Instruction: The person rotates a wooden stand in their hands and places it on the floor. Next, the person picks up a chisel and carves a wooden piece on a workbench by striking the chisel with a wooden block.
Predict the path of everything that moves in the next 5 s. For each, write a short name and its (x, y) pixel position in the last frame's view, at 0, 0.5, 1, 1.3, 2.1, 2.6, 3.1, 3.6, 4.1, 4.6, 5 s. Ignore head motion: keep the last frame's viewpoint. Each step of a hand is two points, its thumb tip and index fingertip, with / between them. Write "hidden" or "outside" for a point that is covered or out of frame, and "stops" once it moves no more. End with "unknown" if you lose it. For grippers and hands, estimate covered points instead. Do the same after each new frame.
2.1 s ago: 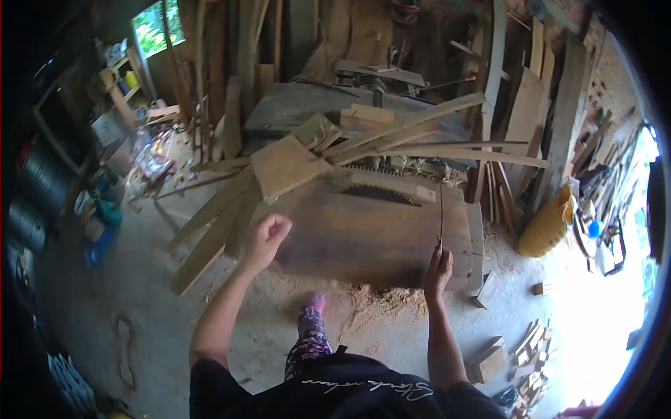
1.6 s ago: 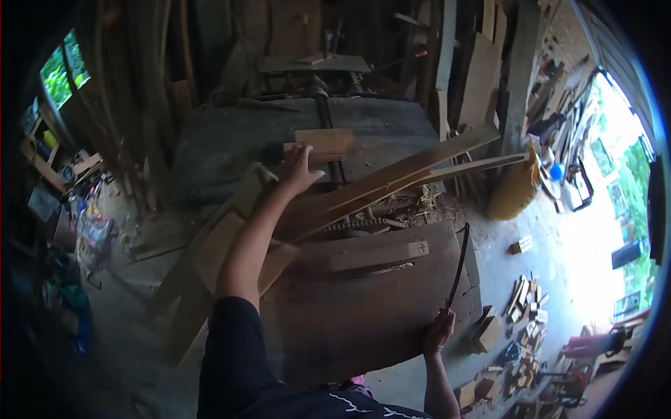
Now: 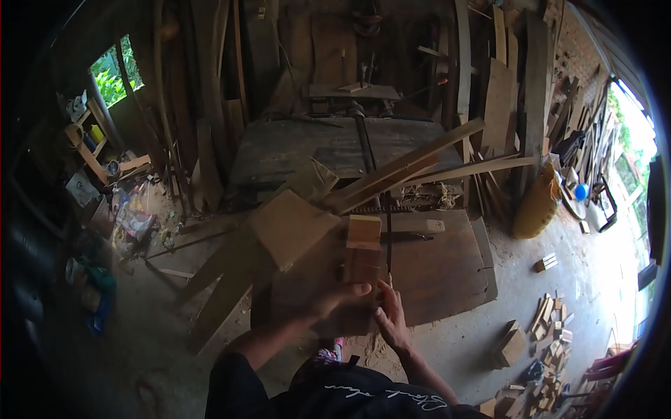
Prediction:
wooden stand of paired blocks: (362, 262) (439, 362) (480, 395) (494, 381) (517, 331) (520, 317) (489, 345) (480, 382) (516, 376) stops
long blade with white-wrapped handle: (389, 257) (481, 348) (528, 389) (539, 375) (561, 318) (553, 332) (546, 342) (521, 388) (511, 386) (501, 383) (490, 367)
left hand: (365, 288)/(368, 276) (452, 400)/(441, 362) outside/(512, 378) (511, 417)/(518, 379) (552, 303)/(539, 290) (553, 294)/(537, 275) (541, 331)/(538, 335) (524, 372)/(514, 370) (485, 364)/(476, 361) (495, 375)/(488, 372) (375, 411)/(372, 408)
right hand: (374, 309)/(381, 282) (435, 415)/(435, 381) outside/(481, 418) outside/(491, 407) (543, 341)/(541, 331) (560, 322)/(552, 314) (538, 346)/(532, 348) (519, 378)/(513, 387) (538, 369)/(544, 375) (492, 387)/(495, 387) (481, 377)/(481, 376)

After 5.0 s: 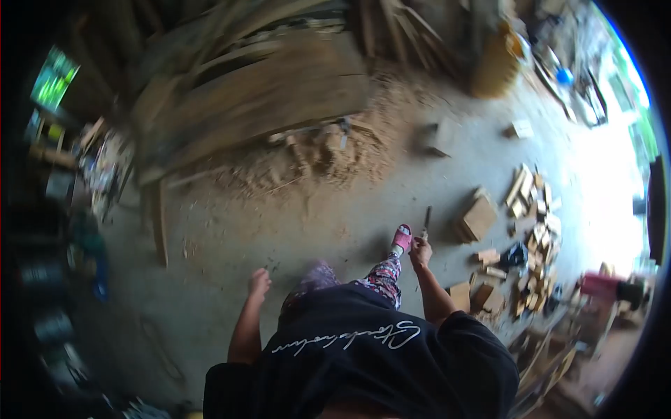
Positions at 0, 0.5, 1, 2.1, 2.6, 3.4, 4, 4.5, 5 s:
long blade with white-wrapped handle: (426, 227) (290, 108) (205, 69) (197, 84) (204, 76) (198, 79) (182, 93) (237, 321) (274, 358)
wooden-handled chisel: hidden hidden hidden (218, 17) (218, 17) (170, 63) (132, 155) (164, 224) (206, 241)
left hand: (266, 272)/(266, 269) (186, 262)/(189, 261) (27, 170)/(28, 161) (158, 42)/(158, 39) (188, 21)/(187, 14) (159, 51)/(157, 50) (114, 158)/(115, 163) (149, 237)/(147, 239) (211, 258)/(210, 249)
right hand: (413, 239)/(415, 238) (283, 145)/(286, 137) (197, 105)/(201, 100) (183, 109)/(192, 107) (182, 104)/(189, 102) (182, 104)/(191, 104) (172, 119)/(175, 110) (222, 328)/(225, 324) (237, 360)/(236, 361)

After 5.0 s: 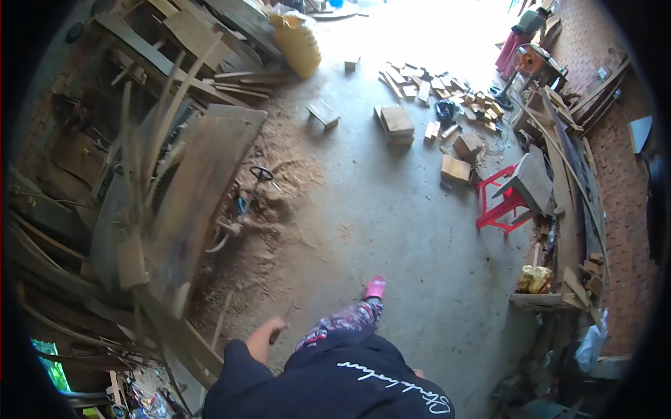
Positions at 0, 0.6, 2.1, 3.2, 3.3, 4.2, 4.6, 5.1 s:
long blade with white-wrapped handle: (416, 316) (467, 306) (374, 102) (354, 91) (354, 91) (361, 98) (357, 103) (350, 110)
wooden-handled chisel: (276, 334) (376, 232) (323, 164) (330, 131) (330, 130) (367, 180) (393, 214) (352, 207)
left hand: (291, 327)/(283, 327) (390, 231)/(382, 231) (334, 149)/(334, 149) (338, 118)/(338, 122) (337, 116)/(337, 121) (365, 161)/(369, 165) (392, 200)/(394, 198) (346, 188)/(350, 190)
right hand: (404, 370)/(405, 374) (465, 306)/(462, 311) (373, 104)/(377, 108) (357, 92)/(361, 96) (357, 91)/(361, 95) (368, 99)/(371, 99) (336, 121)/(338, 124) (362, 110)/(363, 113)

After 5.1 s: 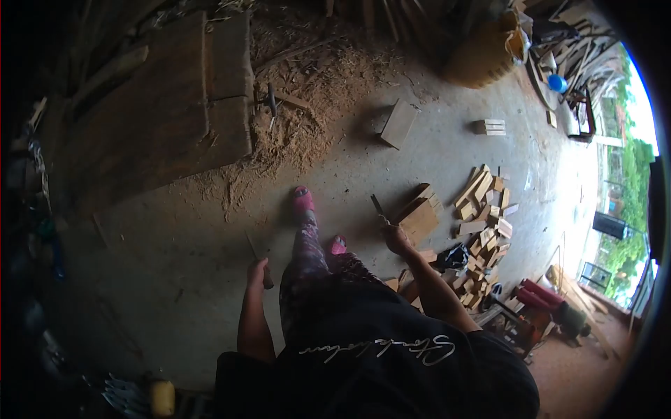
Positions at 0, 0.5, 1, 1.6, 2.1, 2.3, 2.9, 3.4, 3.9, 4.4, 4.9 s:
long blade with white-wrapped handle: (380, 212) (390, 311) (323, 364) (314, 374) (297, 387) (291, 391) (344, 413) outside outside outside outside
wooden-handled chisel: (259, 260) (277, 266) (315, 270) (359, 354) (362, 349) (355, 334) (390, 372) (382, 358) (375, 391) outside outside
left hand: (265, 258)/(265, 263) (283, 274)/(279, 273) (326, 269)/(328, 267) (358, 358)/(370, 348) (366, 354)/(364, 350) (355, 341)/(356, 330) (393, 376)/(391, 373) (374, 365)/(377, 359) (369, 394)/(371, 391) outside outside
right hand: (382, 232)/(379, 232) (387, 324)/(383, 321) (324, 367)/(322, 363) (310, 381)/(308, 376) (284, 388)/(281, 386) (292, 393)/(289, 392) outside outside outside outside outside

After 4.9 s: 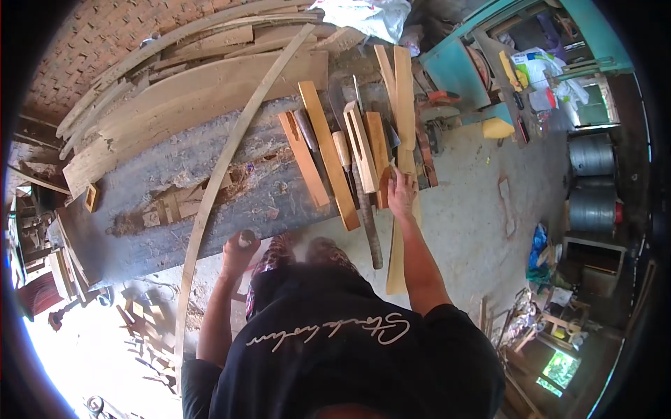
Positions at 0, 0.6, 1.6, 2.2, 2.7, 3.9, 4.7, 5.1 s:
wooden-handled chisel: (245, 240) (260, 226) (245, 240) (245, 238) (251, 241) (245, 276) (275, 237) (326, 197)
thick orange-brown wooden block: (380, 157) (380, 157) (380, 157) (380, 157) (380, 157) (381, 158) (390, 158) (414, 177)
left hand: (255, 241)/(249, 240) (268, 230)/(262, 227) (257, 242)/(246, 236) (257, 241)/(250, 235) (261, 245)/(252, 240) (256, 280)/(243, 275) (295, 224)/(288, 221) (348, 193)/(340, 186)
right hand: (391, 182)/(396, 168) (335, 207)/(339, 192) (336, 214)/(337, 192) (334, 210)/(338, 193) (296, 187)/(305, 170) (374, 148)/(389, 150) (395, 150)/(394, 150) (427, 169)/(404, 170)

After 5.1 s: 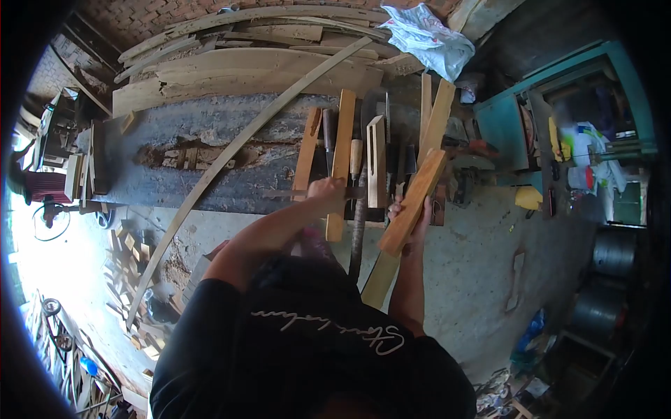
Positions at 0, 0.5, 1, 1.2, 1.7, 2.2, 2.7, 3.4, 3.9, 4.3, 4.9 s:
wooden-handled chisel: (323, 194) (357, 175) (373, 156) (358, 152) (189, 166) (163, 172) (190, 149) (196, 146) (188, 149) (180, 151) (177, 151)
thick orange-brown wooden block: (413, 202) (424, 265) (418, 273) (423, 271) (348, 205) (234, 162) (232, 152) (249, 137) (230, 144) (185, 122) (177, 146)
pale slotted wooden piece: (376, 162) (376, 162) (378, 159) (366, 152) (200, 167) (171, 174) (195, 153) stops
left hand: (344, 197)/(340, 189) (384, 175)/(381, 164) (380, 160)/(375, 159) (366, 155)/(360, 153) (196, 163)/(191, 168) (168, 169)/(166, 175) (193, 150)/(192, 154) (216, 141)/(209, 139) (204, 134)/(194, 144) (190, 132)/(185, 141) (187, 132)/(183, 142)
right hand: (429, 198)/(406, 193) (440, 267)/(422, 257) (432, 275)/(416, 264) (439, 273)/(425, 258) (375, 201)/(348, 199) (254, 151)/(243, 174) (247, 146)/(241, 168) (257, 141)/(258, 153) (240, 153)/(243, 162) (194, 152)/(208, 140) (189, 180)/(199, 151)

